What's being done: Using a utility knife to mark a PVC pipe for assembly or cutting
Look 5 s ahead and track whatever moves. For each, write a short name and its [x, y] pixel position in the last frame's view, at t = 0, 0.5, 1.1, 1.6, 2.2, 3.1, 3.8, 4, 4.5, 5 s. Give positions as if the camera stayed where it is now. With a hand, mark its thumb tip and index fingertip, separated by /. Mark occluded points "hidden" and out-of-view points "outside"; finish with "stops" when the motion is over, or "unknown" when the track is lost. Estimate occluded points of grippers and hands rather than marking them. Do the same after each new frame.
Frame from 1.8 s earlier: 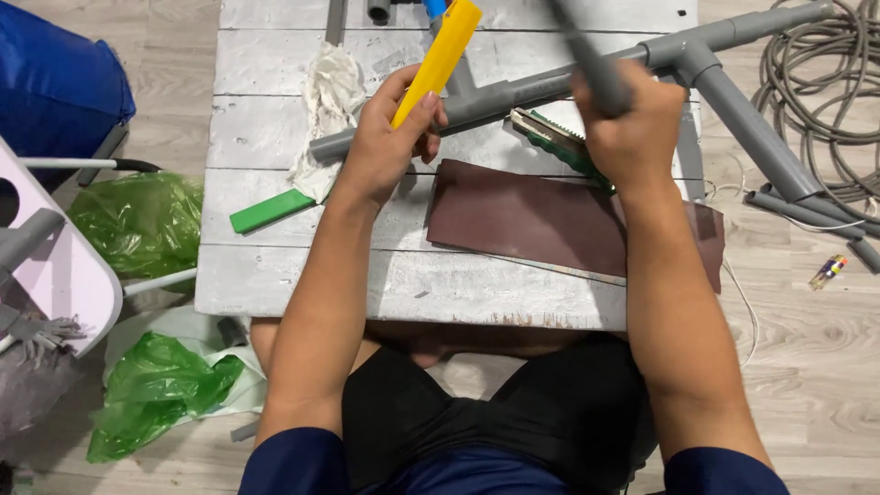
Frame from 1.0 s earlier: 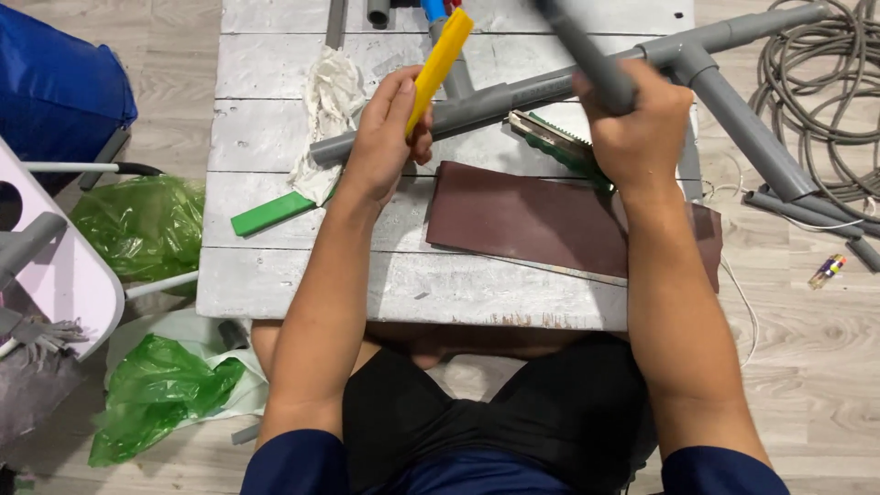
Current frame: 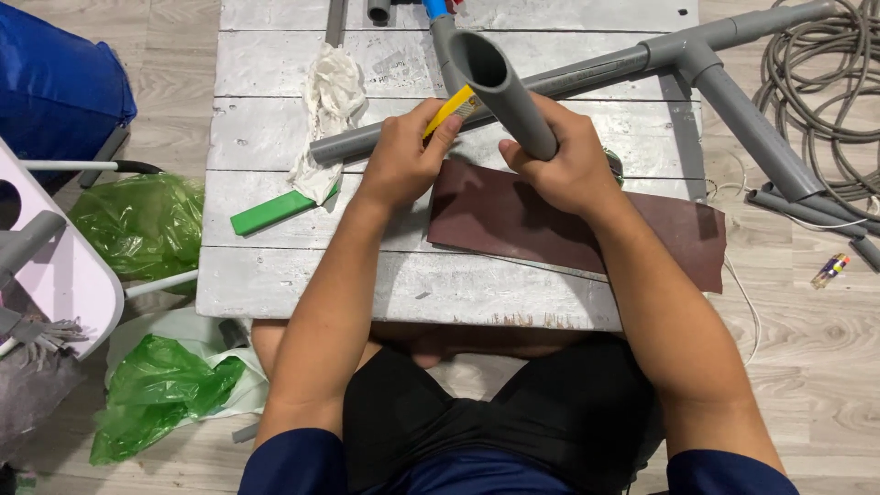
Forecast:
yellow utility knife: [445, 115] [457, 118] [453, 124] [449, 111] [459, 127] [480, 168] [486, 150] [486, 148] [490, 149] [470, 169]
short gray PVC pipe with angled end: [512, 102] [515, 96] [509, 104] [593, 71] [539, 91] [526, 80] [546, 69] [554, 66] [552, 78] [494, 111]
left hand: [456, 121]/[459, 120] [464, 125]/[462, 129] [460, 130]/[468, 126] [452, 108]/[455, 139] [458, 114]/[468, 146] [490, 164]/[497, 188] [485, 154]/[488, 176] [486, 153]/[490, 173] [492, 153]/[496, 181] [495, 151]/[491, 182]
right hand: [509, 151]/[500, 102] [498, 151]/[516, 161] [504, 153]/[522, 169] [536, 133]/[527, 96] [504, 149]/[515, 160] [500, 130]/[512, 145] [504, 135]/[509, 129] [505, 139]/[513, 130] [500, 132]/[517, 153] [486, 137]/[503, 135]

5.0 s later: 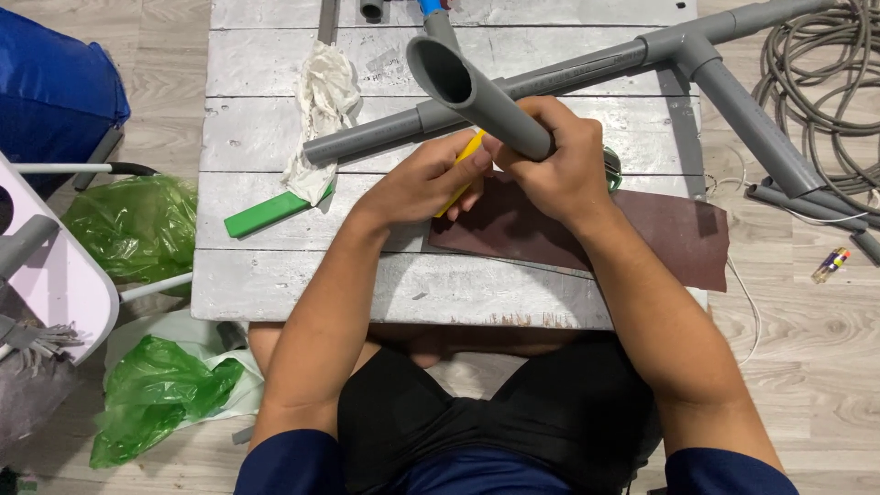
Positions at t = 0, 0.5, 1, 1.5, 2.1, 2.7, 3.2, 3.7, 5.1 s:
yellow utility knife: [466, 166] [476, 156] [475, 144] [481, 142] [479, 154] [471, 157] [479, 164] stops
short gray PVC pipe with angled end: [490, 107] [553, 73] [537, 65] [544, 77] [577, 72] [505, 110] [573, 68] [538, 76] [558, 65]
left hand: [491, 147]/[488, 179] [478, 155]/[489, 174] [480, 156]/[484, 168] [488, 145]/[481, 176] [478, 147]/[487, 177] [489, 161]/[488, 181] [477, 164]/[497, 175] [485, 166]/[493, 181] [478, 170]/[506, 151]
right hand: [482, 133]/[499, 131] [505, 122]/[511, 132] [497, 131]/[500, 132] [486, 126]/[504, 145] [507, 119]/[507, 150] [488, 137]/[505, 148] [511, 119]/[510, 132] [487, 142]/[507, 144] [500, 124]/[514, 140]

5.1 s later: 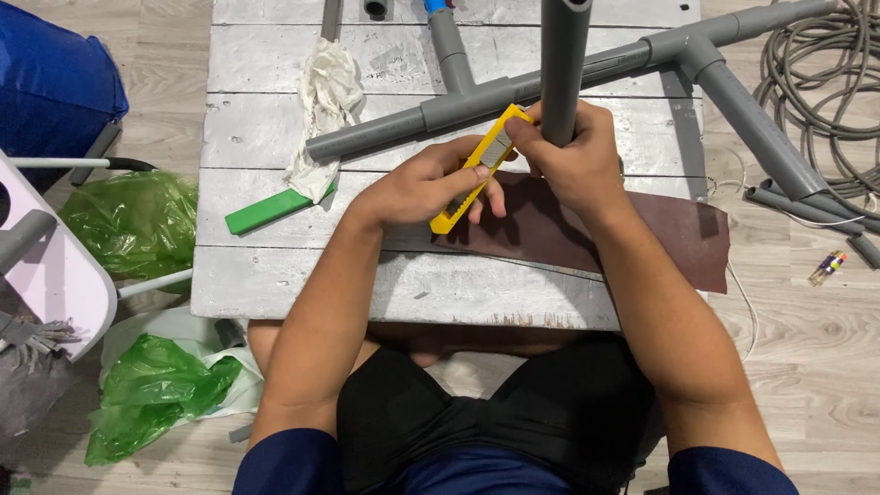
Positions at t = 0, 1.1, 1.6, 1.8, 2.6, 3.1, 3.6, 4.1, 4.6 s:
yellow utility knife: [480, 168] [477, 173] [485, 170] [484, 172] [473, 165] [454, 117] [434, 104] [410, 84] [407, 78]
short gray PVC pipe with angled end: [562, 66] [541, 80] [550, 69] [540, 69] [526, 91] [602, 60] [554, 56] [540, 65] [501, 98]
left hand: [481, 170]/[509, 151] [485, 170]/[513, 172] [485, 173]/[513, 160] [484, 175]/[511, 161] [487, 157]/[497, 177] [457, 114]/[482, 88] [436, 96]/[460, 88] [415, 86]/[428, 76] [415, 86]/[417, 61]
right hand: [503, 124]/[517, 140] [502, 132]/[513, 150] [508, 124]/[511, 121] [499, 128]/[511, 122] [499, 125]/[518, 154] [548, 100]/[557, 95] [545, 98]/[563, 116] [522, 123]/[542, 93] [522, 140]/[523, 120]

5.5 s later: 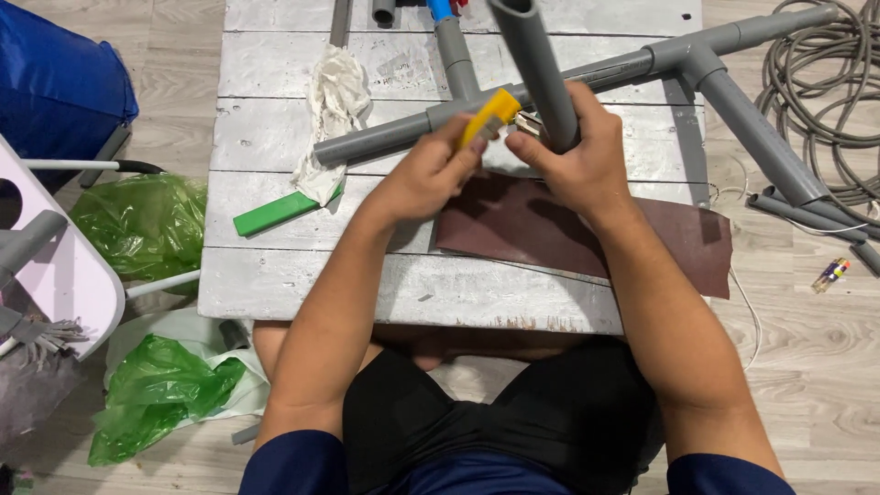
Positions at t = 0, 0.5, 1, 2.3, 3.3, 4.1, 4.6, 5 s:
yellow utility knife: [476, 133] [485, 151] [441, 116] [430, 107] stops
short gray PVC pipe with angled end: [539, 71] [508, 85] [547, 70] [504, 119] [529, 80] [550, 63] [526, 93] [518, 103]
left hand: [480, 146]/[494, 128] [487, 165]/[504, 165] [461, 125]/[462, 91] [381, 85]/[457, 63] [400, 77]/[448, 64] [425, 91]/[434, 62] stops
right hand: [504, 139]/[531, 95] [499, 135]/[519, 141] [551, 119]/[548, 97] [542, 148]/[537, 135] [551, 106]/[567, 93] [568, 95]/[581, 82] [551, 121]/[561, 110] [550, 127]/[556, 118]

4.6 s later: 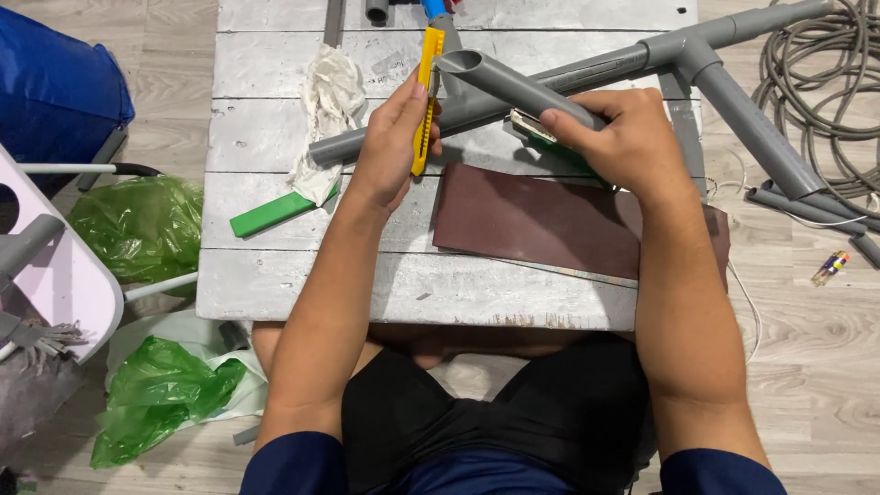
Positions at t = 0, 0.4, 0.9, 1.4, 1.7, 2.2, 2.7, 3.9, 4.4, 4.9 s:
yellow utility knife: [426, 100] [428, 101] [424, 99] [419, 98] [419, 97] [418, 96] [415, 89] [413, 83] [408, 80] [401, 77]
short gray PVC pipe with angled end: [521, 91] [513, 101] [564, 40] [510, 103] [511, 106] [536, 84] [544, 64] [526, 106] [541, 62] [503, 120]
left hand: [421, 92]/[431, 63] [420, 90]/[433, 62] [416, 87]/[427, 63] [412, 87]/[424, 62] [411, 87]/[425, 61] [406, 86]/[423, 63] [405, 85]/[427, 60] [415, 90]/[416, 50] [411, 89]/[410, 48] [402, 87]/[400, 46]
right hand: [547, 119]/[556, 108] [545, 125]/[552, 115] [579, 78]/[578, 84] [538, 128]/[548, 123] [543, 132]/[549, 126] [562, 114]/[564, 110] [572, 101]/[574, 105] [552, 127]/[558, 111] [572, 102]/[573, 96] [531, 142]/[543, 127]

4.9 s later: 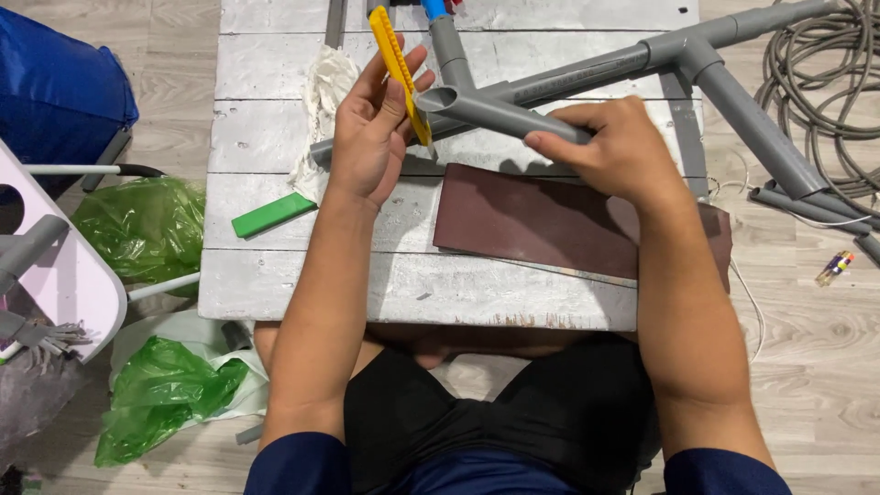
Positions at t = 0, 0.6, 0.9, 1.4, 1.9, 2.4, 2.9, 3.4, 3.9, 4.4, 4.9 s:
yellow utility knife: [400, 76] [370, 77] [374, 71] [377, 71] [372, 68] [377, 74] [382, 72] [400, 74] [393, 72] [432, 96] [454, 112]
short gray PVC pipe with angled end: [502, 118] [562, 88] [462, 139] [523, 93] [467, 114] [470, 110] [581, 73] [591, 47] [556, 60] [573, 57] [557, 58]
left hand: [400, 85]/[398, 44] [340, 71]/[366, 45] [338, 71]/[366, 41] [343, 74]/[370, 43] [349, 73]/[381, 40] [354, 75]/[385, 49] [348, 74]/[375, 41] [390, 90]/[374, 59] [395, 95]/[369, 66] [427, 113]/[412, 80] [451, 118]/[422, 61]
right hand: [531, 141]/[542, 125] [553, 155]/[541, 114] [490, 183]/[497, 153] [516, 151]/[522, 139] [491, 160]/[506, 140] [493, 159]/[505, 138] [548, 126]/[555, 112] [552, 99]/[552, 97] [534, 106]/[529, 121] [534, 105]/[532, 105] [508, 129]/[519, 128]

